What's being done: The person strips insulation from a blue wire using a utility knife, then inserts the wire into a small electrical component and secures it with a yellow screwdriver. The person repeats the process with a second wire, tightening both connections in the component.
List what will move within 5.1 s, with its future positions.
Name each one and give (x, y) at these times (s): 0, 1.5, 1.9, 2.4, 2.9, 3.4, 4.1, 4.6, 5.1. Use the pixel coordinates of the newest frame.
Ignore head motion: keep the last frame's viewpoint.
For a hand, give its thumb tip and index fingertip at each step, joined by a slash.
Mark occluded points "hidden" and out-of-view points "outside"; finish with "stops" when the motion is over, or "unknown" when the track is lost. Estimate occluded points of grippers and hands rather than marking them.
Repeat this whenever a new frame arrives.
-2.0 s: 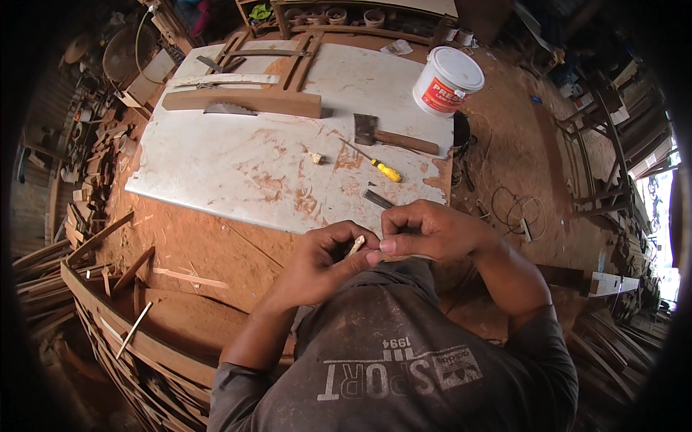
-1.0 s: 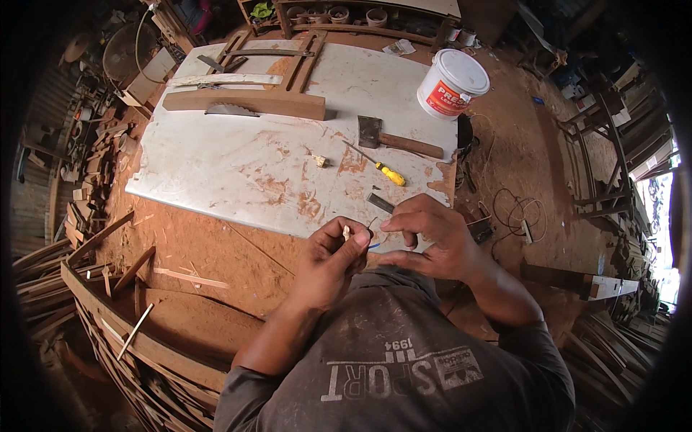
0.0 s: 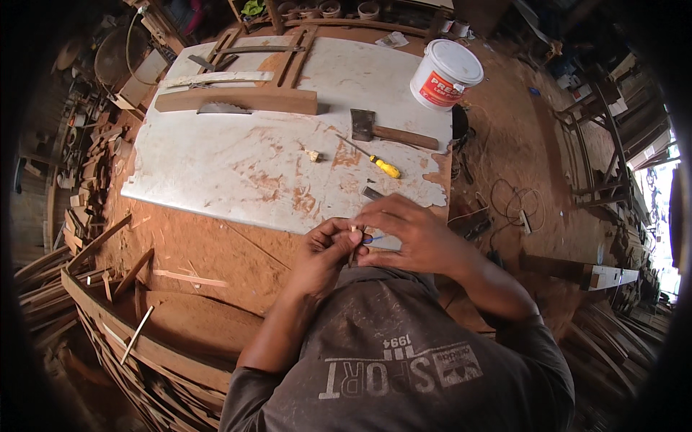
white electrical cable with blue wire: (358, 240) (356, 225) (348, 219) (347, 207) (345, 211) (340, 219) (342, 219) (338, 220) (327, 215)
chisel with frayed wooden handle: (373, 194) (373, 194) (373, 194) (393, 213) (370, 177) (369, 192) (366, 213) (376, 181) (385, 219)
left hand: (354, 235)/(356, 228) (345, 211)/(345, 209) (337, 223)/(336, 223) (341, 216)/(340, 210) (342, 224)/(339, 220) (344, 225)/(339, 224) (346, 235)/(340, 231) (341, 225)/(336, 224) (332, 219)/(330, 218)
right hand: (368, 249)/(365, 220) (365, 203)/(360, 201) (374, 215)/(374, 206) (398, 222)/(391, 220) (361, 168)/(367, 188) (352, 185)/(359, 205) (344, 214)/(350, 221) (358, 181)/(362, 194) (390, 229)/(388, 212)

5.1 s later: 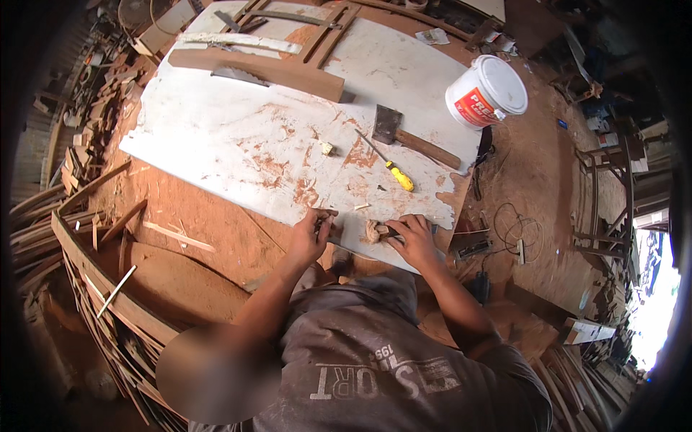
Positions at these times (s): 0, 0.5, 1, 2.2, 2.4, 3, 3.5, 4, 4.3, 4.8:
white electrical cable with blue wire: (328, 214) (361, 220) (361, 246) (379, 242) (371, 234) (391, 241) (422, 246) (450, 234) (456, 252) (454, 289)
chisel with frayed wooden handle: (387, 230) (431, 243) stops
left hand: (332, 220)/(330, 218) (361, 228)/(352, 221) (351, 249)/(353, 249) (369, 242)/(374, 249) (366, 236)/(368, 236) (385, 229)/(391, 235) (416, 234)/(415, 238) (440, 230)/(438, 232) (448, 252)/(448, 254) (447, 287)/(445, 290)
right hand: (390, 241)/(392, 223) (357, 235)/(361, 220) (379, 232)/(363, 233) (390, 232)/(387, 222) (379, 226)/(380, 218) (411, 228)/(399, 230) (448, 232)/(435, 237) (483, 222)/(473, 221) (499, 256)/(498, 240) (465, 296)/(472, 284)

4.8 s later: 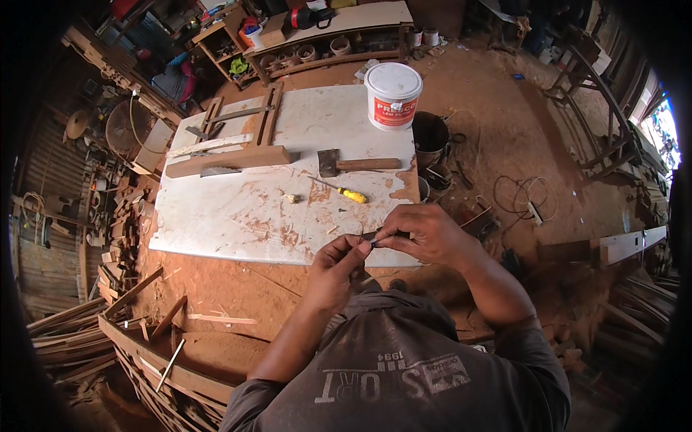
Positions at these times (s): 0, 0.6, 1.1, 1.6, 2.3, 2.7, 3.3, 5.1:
white electrical cable with blue wire: (371, 243) (317, 234) (300, 242) (330, 228) (333, 225) (343, 212) (354, 225) (339, 210)
left hand: (363, 243)/(365, 247) (313, 238)/(312, 244) (296, 244)/(297, 247) (323, 229)/(327, 232) (332, 226)/(336, 228) (337, 215)/(344, 217) (348, 223)/(352, 231) (336, 213)/(340, 212)
right hand: (385, 246)/(383, 234) (339, 221)/(346, 243) (304, 245)/(309, 241) (333, 221)/(340, 229) (347, 220)/(350, 211) (354, 209)/(360, 216) (363, 217)/(362, 210) (345, 210)/(343, 206)

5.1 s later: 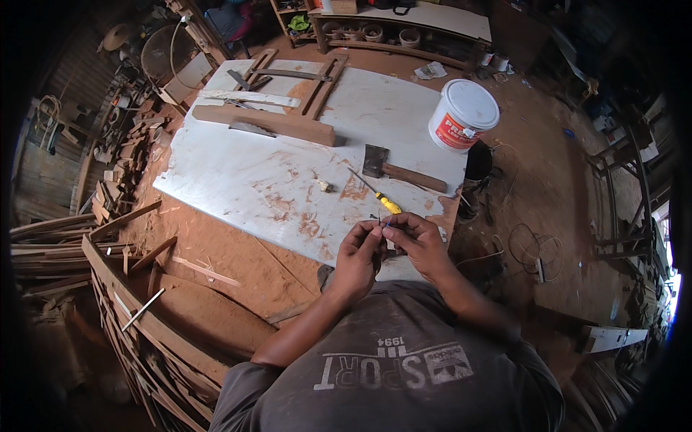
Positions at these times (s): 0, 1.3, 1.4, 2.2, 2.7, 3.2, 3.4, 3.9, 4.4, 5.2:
white electrical cable with blue wire: (381, 227) (404, 255) (407, 251) (399, 225) (406, 237) (406, 247) (406, 244) (401, 238) (401, 232) (404, 243)
left hand: (377, 230)/(381, 229) (330, 193)/(335, 174) (347, 193)/(352, 176) (401, 229)/(400, 234) (402, 236)/(403, 240) (404, 254)/(400, 249) (401, 246)/(402, 246) (400, 239)/(401, 242) (396, 236)/(397, 233) (403, 245)/(405, 246)
right hand: (389, 230)/(386, 223) (413, 235)/(406, 229) (413, 232)/(406, 228) (419, 221)/(416, 208) (421, 240)/(419, 230) (417, 245)/(419, 251) (421, 240)/(422, 233) (421, 242)/(423, 235) (407, 233)/(416, 229) (415, 241)/(411, 240)

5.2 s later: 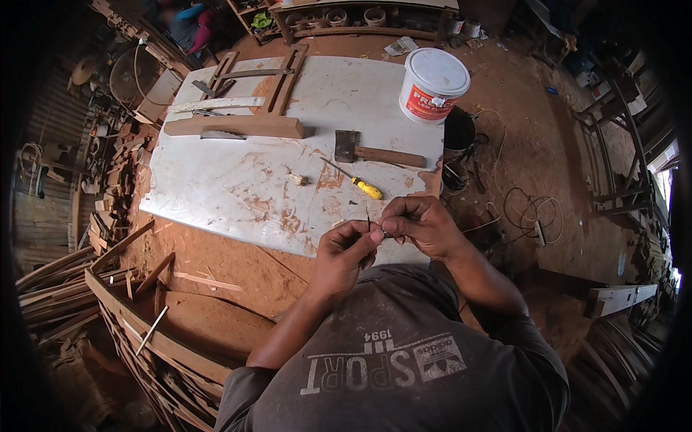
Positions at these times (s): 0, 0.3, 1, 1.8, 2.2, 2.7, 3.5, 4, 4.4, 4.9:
white electrical cable with blue wire: (376, 229) (381, 230) (380, 236) (370, 225) (372, 239) (384, 242) (390, 247) (401, 246) (373, 248) (379, 247)
small white electrical plug: (298, 179) (298, 179) (298, 179) (298, 179) (298, 179) (298, 179) (298, 179) (309, 186) (311, 204) (324, 222)
left hand: (376, 231)/(379, 231) (370, 229)/(373, 226) (370, 230)/(375, 233) (362, 227)/(361, 222) (362, 231)/(366, 232) (370, 240)/(375, 245) (301, 186)/(306, 171) (301, 180)/(303, 180) (289, 201)/(305, 193) (296, 217)/(320, 212)
right hand: (387, 225)/(384, 225) (391, 226)/(388, 221) (392, 227)/(387, 216) (373, 218)/(372, 214) (378, 226)/(369, 225) (382, 222)/(374, 221) (402, 213)/(391, 214) (420, 201)/(408, 196) (362, 210)/(351, 194) (393, 178)/(390, 173)

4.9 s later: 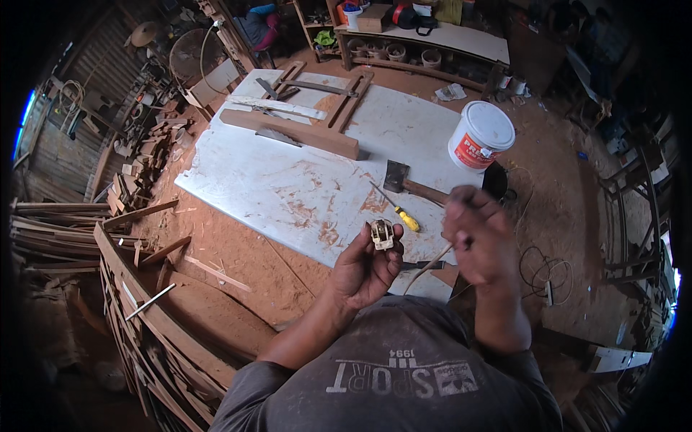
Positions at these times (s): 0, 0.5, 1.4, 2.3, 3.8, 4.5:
white electrical cable with blue wire: (435, 260) (412, 197) (400, 214) (411, 220) (400, 224) (400, 225)
small white electrical plug: (382, 234) (393, 222) (385, 235) (403, 251) (393, 250) (395, 251)
yellow screwdriver: (400, 213) (400, 213) (525, 176) (502, 185) (477, 183) (480, 187)
left hand: (358, 224)/(381, 224) (361, 209)/(383, 201) (364, 218)/(388, 228) (385, 228)/(402, 240) stops
right hand: (458, 205)/(455, 201) (403, 153)/(405, 151) (570, 149)/(549, 135) (549, 154)/(528, 145) (506, 160)/(509, 128) (507, 169)/(507, 135)

